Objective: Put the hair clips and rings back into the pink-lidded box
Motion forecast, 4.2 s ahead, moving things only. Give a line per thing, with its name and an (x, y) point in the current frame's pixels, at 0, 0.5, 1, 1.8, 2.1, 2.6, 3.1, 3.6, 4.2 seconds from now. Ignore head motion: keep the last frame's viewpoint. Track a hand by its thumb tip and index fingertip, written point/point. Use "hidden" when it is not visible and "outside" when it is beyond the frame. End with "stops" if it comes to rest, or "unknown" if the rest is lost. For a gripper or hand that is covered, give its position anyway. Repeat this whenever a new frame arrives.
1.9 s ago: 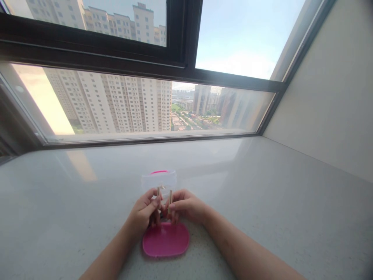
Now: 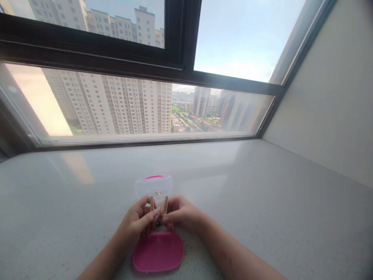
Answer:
beige hair clip: (152, 207) (153, 206) (154, 205) (154, 205) (153, 203) (153, 203) (150, 203) (145, 206) (143, 209)
beige hair clip: (166, 207) (163, 206) (162, 206) (161, 212) (161, 214) (161, 215) (163, 212) (165, 209) (166, 213)
left hand: (159, 210)/(156, 212) (160, 211)/(159, 214) (160, 212)/(160, 214) (159, 210)/(159, 214) (158, 209)/(158, 208) (158, 207)/(158, 207) (155, 207)/(155, 208) (150, 212)/(152, 214) (148, 210)/(151, 213)
right hand: (164, 223)/(160, 218) (164, 221)/(161, 218) (164, 217)/(160, 218) (164, 224)/(158, 225) (163, 228)/(156, 224) (163, 230)/(156, 225) (163, 226)/(156, 222) (164, 222)/(158, 221) (166, 224)/(162, 223)

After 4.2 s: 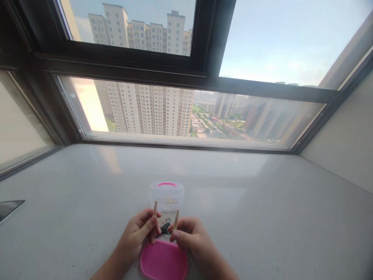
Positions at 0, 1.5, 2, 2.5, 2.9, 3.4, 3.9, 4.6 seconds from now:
beige hair clip: (155, 212) (164, 208) (169, 211) (167, 209) (168, 209) (166, 209) stops
beige hair clip: (175, 222) (178, 215) (177, 217) (178, 213) (175, 211) (174, 210) (175, 208) (172, 207)
left hand: (159, 214)/(162, 216) (166, 214)/(170, 217) (170, 217)/(174, 220) (169, 217)/(176, 217) (169, 217)/(174, 216) (170, 218)/(172, 217) (167, 218)/(170, 216) (169, 217)/(170, 221)
right hand: (174, 233)/(170, 230) (176, 226)/(173, 225) (174, 231)/(172, 229) (173, 225)/(171, 223) (172, 226)/(173, 225) (171, 224)/(173, 224) (173, 220)/(169, 220) (173, 217)/(170, 218)

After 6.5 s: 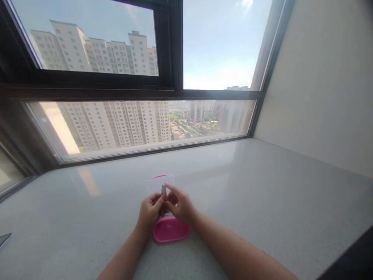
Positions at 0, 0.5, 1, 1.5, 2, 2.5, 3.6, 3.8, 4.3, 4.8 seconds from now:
left hand: (166, 196)/(167, 198) (168, 197)/(169, 199) (169, 199)/(171, 200) (171, 199)/(173, 200) stops

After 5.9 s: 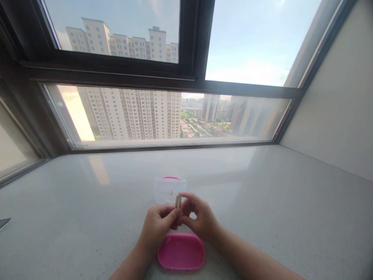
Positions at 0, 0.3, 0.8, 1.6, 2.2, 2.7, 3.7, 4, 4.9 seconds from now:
beige hair clip: (177, 203) (177, 202) (176, 202) (172, 198) (174, 199) (181, 203) (182, 205) (171, 195) (176, 204)
left hand: (181, 209)/(183, 217) (181, 209)/(183, 218) (180, 208)/(182, 215) (172, 201)/(177, 207) (174, 204)/(176, 209) (182, 212)/(181, 214) (181, 211)/(181, 221) (173, 203)/(174, 209) (179, 211)/(178, 220)
right hand: (179, 220)/(179, 196) (179, 220)/(179, 195) (181, 218)/(182, 193) (182, 221)/(176, 198) (184, 221)/(177, 207) (179, 214)/(179, 222) (184, 212)/(188, 221) (184, 210)/(184, 214) (186, 203)/(184, 208)

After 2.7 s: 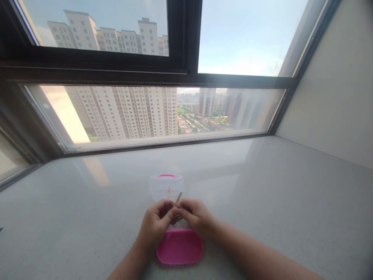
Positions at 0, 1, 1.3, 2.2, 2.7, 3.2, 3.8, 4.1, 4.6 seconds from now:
beige hair clip: (178, 201) (179, 203) (167, 194) (173, 202) (178, 208) (176, 211) (175, 202) (172, 199) (170, 200)
beige hair clip: (175, 205) (175, 205) (180, 199) (183, 198) (184, 200) (176, 203) (184, 197) (181, 201) (181, 202)
left hand: (179, 210)/(178, 211) (178, 209)/(178, 218) (169, 202)/(171, 207) (176, 209)/(175, 218) (176, 214)/(173, 225) (178, 213)/(180, 223) (175, 207)/(176, 214) (173, 204)/(175, 207) (173, 206)/(175, 205)
right hand: (177, 212)/(176, 219) (181, 210)/(186, 218) (181, 207)/(181, 211) (183, 200)/(181, 205) (185, 196)/(181, 203) (178, 209)/(179, 211) (184, 205)/(186, 202) (180, 209)/(183, 206) (178, 213)/(184, 215)

